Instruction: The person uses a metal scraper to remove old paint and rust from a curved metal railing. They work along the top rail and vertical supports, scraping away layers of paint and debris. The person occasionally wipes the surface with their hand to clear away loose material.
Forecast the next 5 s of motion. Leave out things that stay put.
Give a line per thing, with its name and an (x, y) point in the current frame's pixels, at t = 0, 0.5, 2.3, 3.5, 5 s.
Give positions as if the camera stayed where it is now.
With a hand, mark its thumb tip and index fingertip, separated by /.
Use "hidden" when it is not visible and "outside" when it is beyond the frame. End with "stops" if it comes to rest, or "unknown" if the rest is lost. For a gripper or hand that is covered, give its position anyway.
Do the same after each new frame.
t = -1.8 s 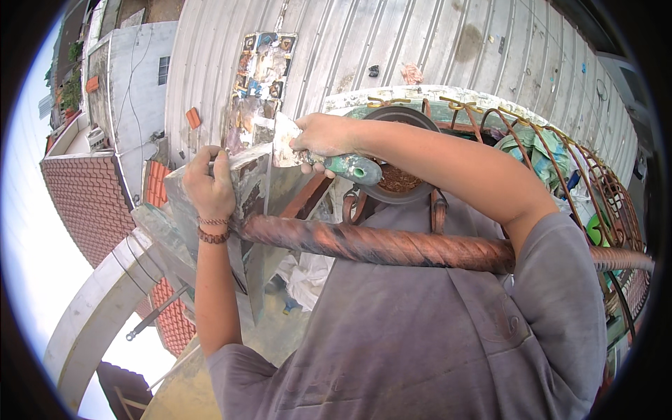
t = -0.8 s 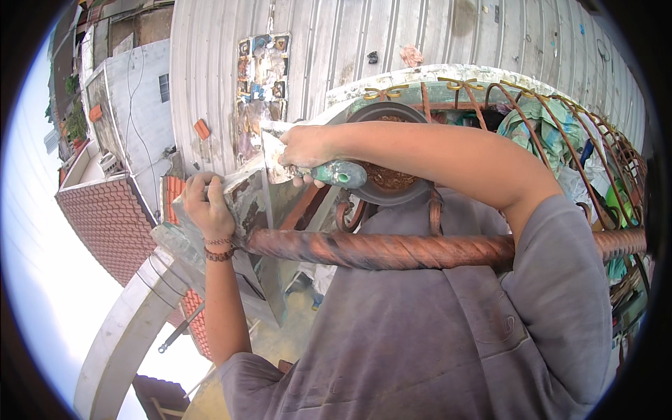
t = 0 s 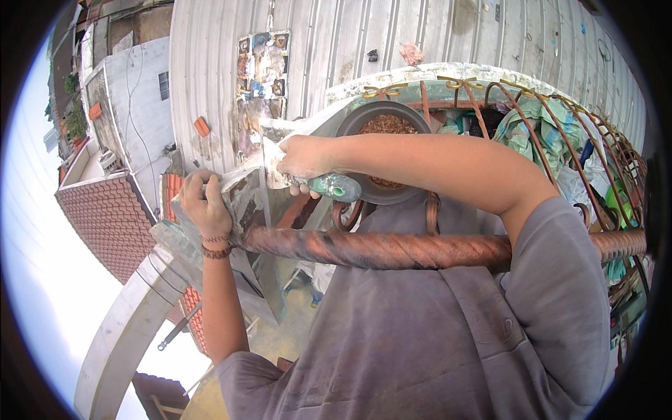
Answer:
metal scraper with green handle: (302, 176) (307, 178) hidden hidden (345, 177)
left hand: (214, 178)/(216, 179) (214, 176)/(216, 177) (372, 162)/(369, 161) (202, 269)/(177, 271) (348, 213)/(340, 209)
right hand: (278, 170)/(280, 174) (280, 170)/(279, 176) (391, 214)/(403, 178) (407, 96)/(411, 89) (339, 184)/(347, 181)

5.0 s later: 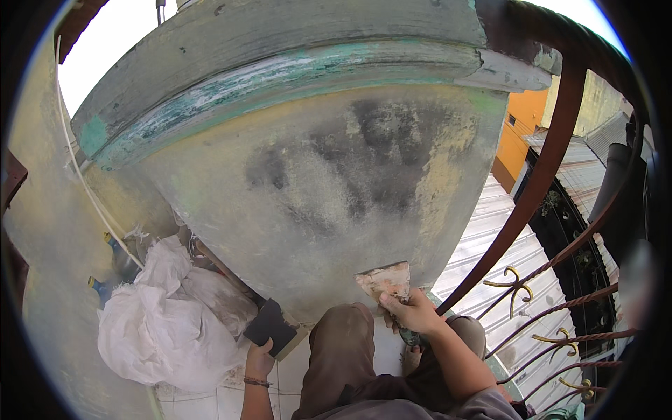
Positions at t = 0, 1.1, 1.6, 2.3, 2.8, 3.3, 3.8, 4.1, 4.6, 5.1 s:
metal scraper with green handle: (394, 299) (431, 266) (409, 259) (420, 143) (427, 121) (378, 117) (336, 122) (330, 124) (329, 127) (323, 131)
black sandpaper sheet: (270, 327) hidden hidden hidden (289, 347) stops
left hand: (273, 338)/(271, 325) (372, 273)/(369, 259) (400, 219)/(399, 226) (435, 205)/(368, 134) (459, 228)/(380, 108) (415, 238)/(332, 111) (362, 235)/(294, 123) (371, 229)/(275, 134) (351, 237)/(285, 134) (338, 244)/(277, 131)
right hand: (380, 294)/(380, 309) (423, 256)/(413, 276) (403, 267)/(390, 267) (421, 175)/(433, 146) (434, 145)/(444, 113) (398, 137)/(404, 103) (361, 138)/(361, 108) (358, 140)/(353, 108) (362, 144)/(357, 111) (354, 147)/(355, 114)

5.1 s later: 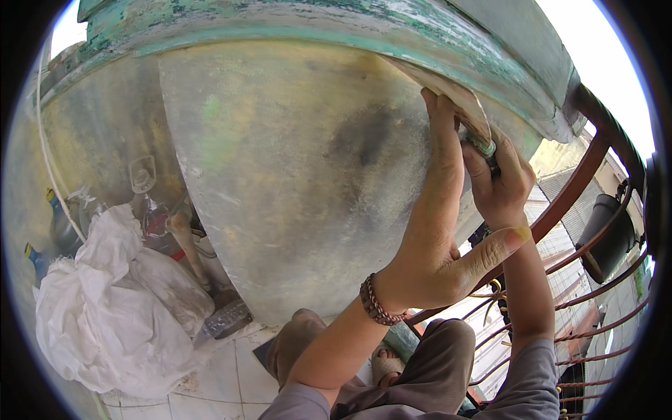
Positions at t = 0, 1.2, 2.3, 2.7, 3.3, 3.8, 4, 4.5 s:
metal scraper with green handle: (470, 126) (495, 151) (499, 133) (491, 129) (482, 237) (452, 248) (449, 248) (454, 245)
left hand: (518, 245)/(443, 104) (522, 248)/(484, 136) unknown
right hand: (458, 149)/(475, 120) (478, 175)/(493, 148) (482, 150)/(495, 124) (475, 148)/(487, 124) (470, 249)/(458, 243) (446, 261)/(431, 262) (444, 261)/(428, 263) (450, 262)/(432, 263)

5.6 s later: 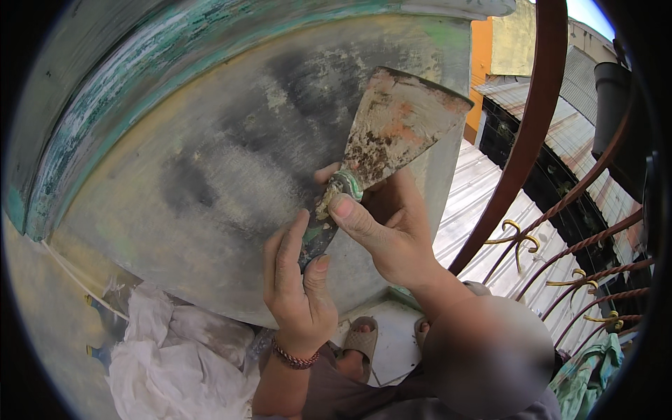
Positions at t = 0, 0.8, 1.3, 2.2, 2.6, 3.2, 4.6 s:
metal scraper with green handle: (362, 163) (331, 79) (300, 80) (363, 82) (370, 88) (370, 98) (360, 48)
left hand: (325, 253)/(298, 213) (269, 221)/(217, 206) (268, 221)/(215, 202) (269, 223)/(216, 207) (273, 227)/(215, 204) (272, 227)/(216, 204) (231, 242)/(226, 209)
right hand: (334, 206)/(349, 151) (290, 102)/(371, 25) (268, 107)/(371, 31) (321, 96)/(345, 37) (333, 91)/(346, 49) (334, 134)/(392, 52) (352, 40)/(380, 26)

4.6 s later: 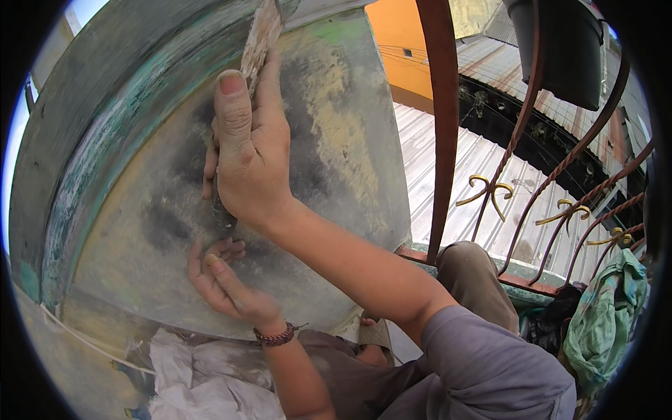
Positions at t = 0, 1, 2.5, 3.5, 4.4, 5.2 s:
metal scraper with green handle: (252, 79) (337, 111) (314, 155) (272, 240) (273, 242) (280, 224)
left hand: (209, 263)/(201, 238) (218, 258)/(202, 238) (231, 253)/(211, 246) (196, 239)/(198, 218) (192, 254)/(180, 222) (220, 235)/(177, 203)
right hand: (229, 83)/(273, 49) (310, 118)/(356, 64) (301, 190)/(312, 123) (297, 267)/(289, 189) (306, 275)/(280, 227) (313, 261)/(292, 204)

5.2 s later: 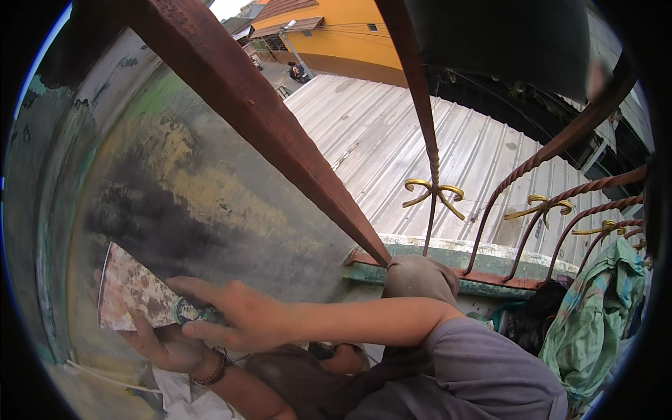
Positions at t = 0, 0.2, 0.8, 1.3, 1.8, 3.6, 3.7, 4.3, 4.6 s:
metal scraper with green handle: (163, 302) (159, 298) (171, 257) (123, 249) (100, 271) (108, 228) (107, 228) (136, 219) (138, 210)
left hand: (130, 315)/(106, 286) (129, 320)/(112, 294) (171, 286)/(185, 260) (130, 264)/(150, 261) (108, 282)/(89, 259) (107, 243)/(88, 213) (107, 244)/(87, 213) (135, 246)/(113, 212) (143, 239)/(116, 201)
right hand: (191, 331)/(175, 277) (192, 331)/(176, 280) (199, 287)/(200, 240) (209, 258)/(203, 220) (237, 225)/(237, 183) (244, 226)/(246, 185) (244, 226)/(246, 185) (234, 235)/(246, 178) (234, 237)/(246, 181)

